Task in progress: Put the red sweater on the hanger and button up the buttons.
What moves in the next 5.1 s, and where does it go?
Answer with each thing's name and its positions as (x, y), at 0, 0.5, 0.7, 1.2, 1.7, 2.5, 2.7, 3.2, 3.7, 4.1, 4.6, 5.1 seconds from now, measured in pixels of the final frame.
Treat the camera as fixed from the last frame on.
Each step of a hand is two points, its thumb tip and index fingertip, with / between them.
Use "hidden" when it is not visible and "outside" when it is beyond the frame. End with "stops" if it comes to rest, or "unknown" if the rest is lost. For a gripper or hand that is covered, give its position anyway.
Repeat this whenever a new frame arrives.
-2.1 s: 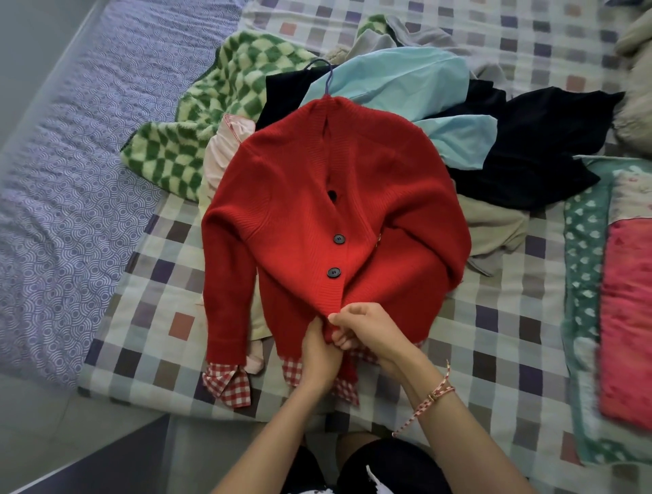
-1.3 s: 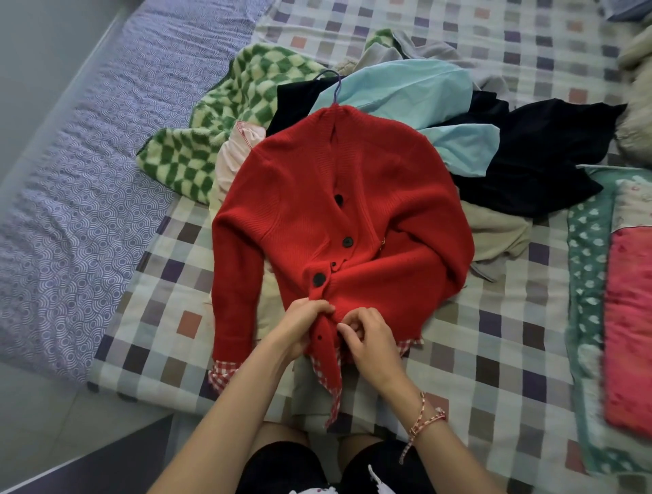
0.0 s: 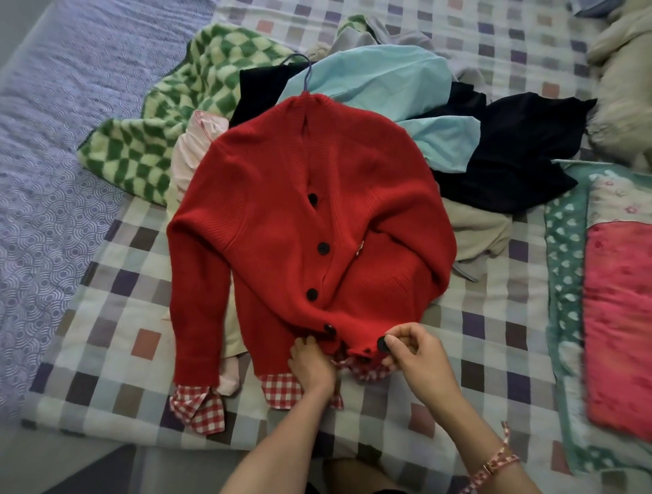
red knit cardigan sweater: (316, 236) (322, 241) (323, 251) (324, 249) (325, 247) (323, 245) (323, 245) (323, 243) (324, 242) (326, 233) (324, 237) (321, 245)
left hand: (319, 352)/(313, 341) (317, 372)/(320, 392) (309, 384)/(309, 406) (328, 381)/(335, 387) (331, 386)/(339, 389) (329, 387)/(334, 397) (332, 385)/(334, 396) (319, 368)/(322, 383) (302, 345)/(311, 353) (289, 299)/(290, 326) (324, 368)/(328, 343) (287, 389)/(298, 398)
right hand: (387, 335)/(383, 337) (343, 387)/(339, 386) (340, 388)/(334, 388) (338, 377)/(336, 376) (338, 380)/(335, 379) (328, 369)/(333, 375) (338, 368)/(338, 378) (341, 365)/(343, 377) (341, 355)/(337, 367) (331, 365)/(331, 356) (324, 344)/(330, 349) (338, 369)/(340, 372)

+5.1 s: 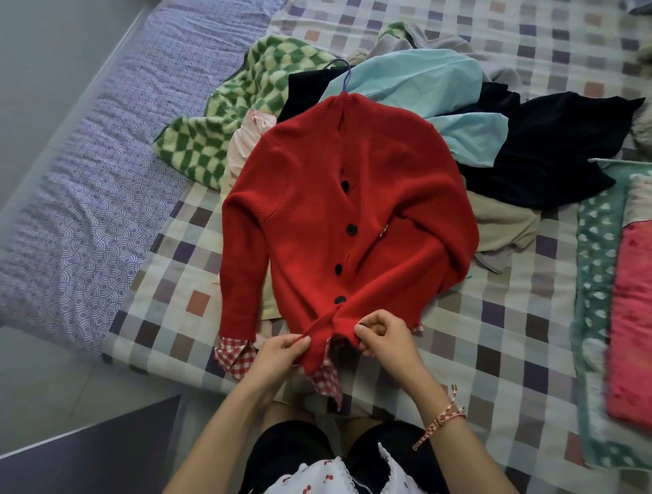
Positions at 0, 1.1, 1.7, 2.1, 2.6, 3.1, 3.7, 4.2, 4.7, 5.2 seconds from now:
red knit cardigan sweater: (347, 221) (349, 224) (350, 221) (347, 222) (349, 222) (349, 228) (343, 218) (341, 184) (318, 152) (219, 184)
purple wire hanger: (345, 78) (345, 78) (345, 78) (345, 78) (345, 78) (345, 78) (345, 78) (342, 74) (283, 16) outside
left hand: (311, 339)/(321, 346) (341, 329)/(349, 338) (349, 341)/(357, 335) (349, 344)/(352, 347) (347, 343)/(349, 347) (304, 334)/(303, 333) (299, 143)/(301, 151) (313, 120)/(313, 128) (280, 82)/(265, 77) (74, 76)/(103, 74)
right hand: (356, 325)/(357, 327) (356, 332)/(358, 336) (361, 331)/(360, 332) (353, 335)/(351, 341) (364, 327)/(363, 342) (398, 330)/(394, 339) (382, 146)/(377, 145) (341, 107)/(348, 107) (292, 60)/(304, 60) (118, 17)/(208, 29)

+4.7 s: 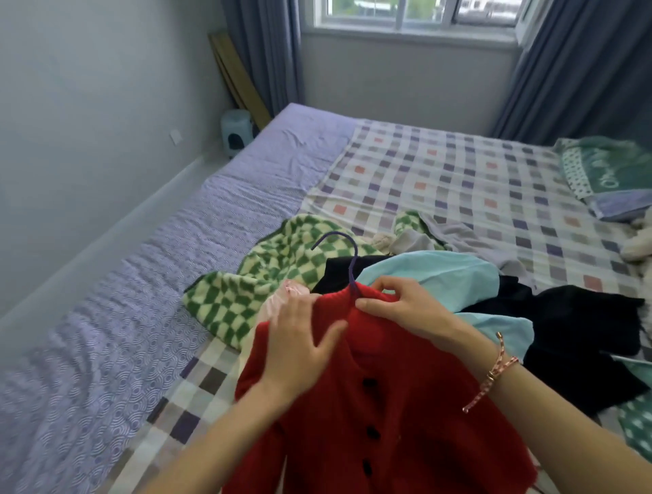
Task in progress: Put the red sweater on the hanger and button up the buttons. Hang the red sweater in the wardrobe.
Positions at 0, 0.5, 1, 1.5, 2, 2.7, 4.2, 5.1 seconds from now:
red knit cardigan sweater: (377, 402) outside hidden hidden hidden hidden hidden hidden
purple wire hanger: (352, 275) (243, 372) hidden hidden hidden hidden hidden hidden
left hand: (338, 317)/(319, 299) (167, 401)/(197, 394) unknown
right hand: (354, 301)/(365, 303) (242, 387)/(325, 390) unknown

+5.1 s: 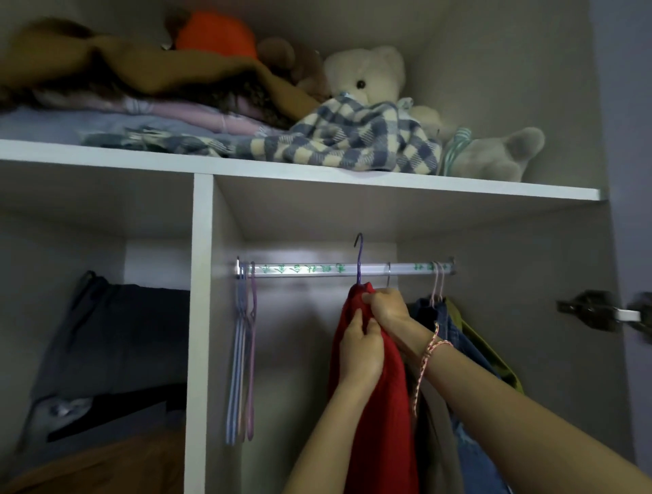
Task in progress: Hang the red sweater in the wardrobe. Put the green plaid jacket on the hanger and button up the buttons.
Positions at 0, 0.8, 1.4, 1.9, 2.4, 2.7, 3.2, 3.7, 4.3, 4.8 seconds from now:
red knit cardigan sweater: (377, 402) (353, 406) (345, 485) (345, 485) (345, 485) (345, 485) hidden hidden hidden hidden
purple wire hanger: (359, 273) (339, 296) (339, 296) (339, 296) (339, 296) (339, 296) hidden hidden hidden hidden
pink wire hanger: (252, 351) (252, 351) (255, 332) (304, 328) (354, 399) outside hidden hidden hidden hidden
left hand: (375, 317)/(365, 304) (361, 377)/(355, 361) (270, 406)/(256, 365) (313, 430)/(304, 384) (360, 427)/(353, 426) outside unknown
right hand: (364, 297)/(360, 303) (363, 339)/(372, 328) (261, 361)/(258, 377) (315, 340)/(306, 349) (410, 430)/(409, 448) outside unknown

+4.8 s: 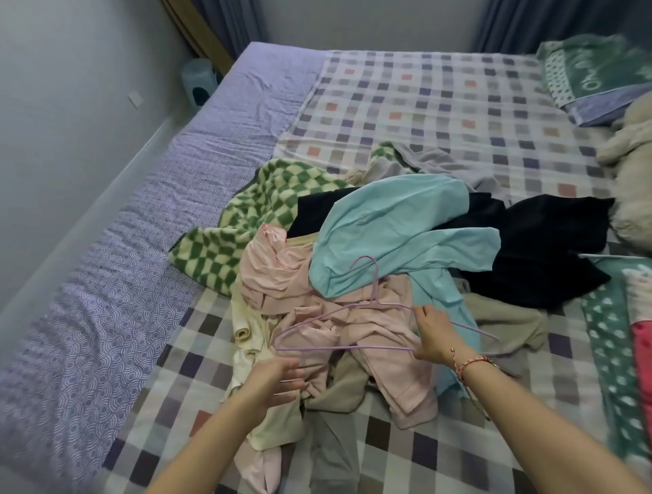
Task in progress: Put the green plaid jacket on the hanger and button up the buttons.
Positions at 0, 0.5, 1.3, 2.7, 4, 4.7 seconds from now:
pink wire hanger: (375, 324) (366, 323) (326, 291) hidden hidden hidden
green plaid fleece jacket: (255, 214) (255, 214) (255, 214) (141, 175) (136, 217) outside
left hand: (296, 362)/(303, 364) (253, 359)/(257, 363) (209, 263)/(205, 273) outside outside unknown
right hand: (413, 348)/(412, 308) (378, 335)/(382, 317) (255, 254)/(253, 249) (237, 183)/(238, 162) (176, 203)/(240, 145) outside

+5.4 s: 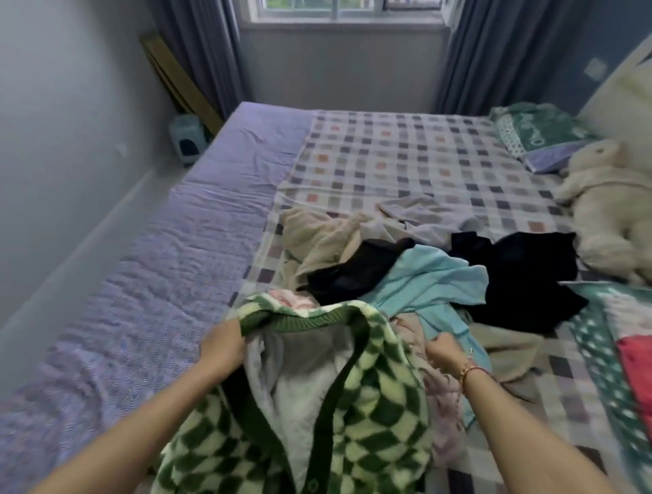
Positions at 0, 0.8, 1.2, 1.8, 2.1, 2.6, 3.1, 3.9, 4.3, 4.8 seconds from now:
pink wire hanger: hidden (407, 326) (481, 273) (346, 333) (322, 336) (246, 315) (269, 362) (256, 312) (168, 303) outside
green plaid fleece jacket: (306, 402) (326, 376) (330, 380) (306, 430) (279, 425) (268, 431) (257, 435) (261, 404) (192, 379) outside
left hand: (246, 331)/(243, 333) (266, 319)/(277, 315) (287, 317)/(287, 308) (265, 295)/(279, 309) (268, 334)/(251, 326) (201, 324)/(194, 298) (209, 346)/(214, 329) (198, 323)/(201, 306) (79, 298)/(89, 280) outside
right hand: (427, 346)/(432, 352) (383, 306)/(389, 327) (437, 243)/(445, 253) (317, 286)/(321, 288) (291, 281)/(291, 306) (376, 313)/(375, 311) (386, 359)/(376, 349) (325, 330)/(313, 291) (260, 279)/(291, 319) unknown

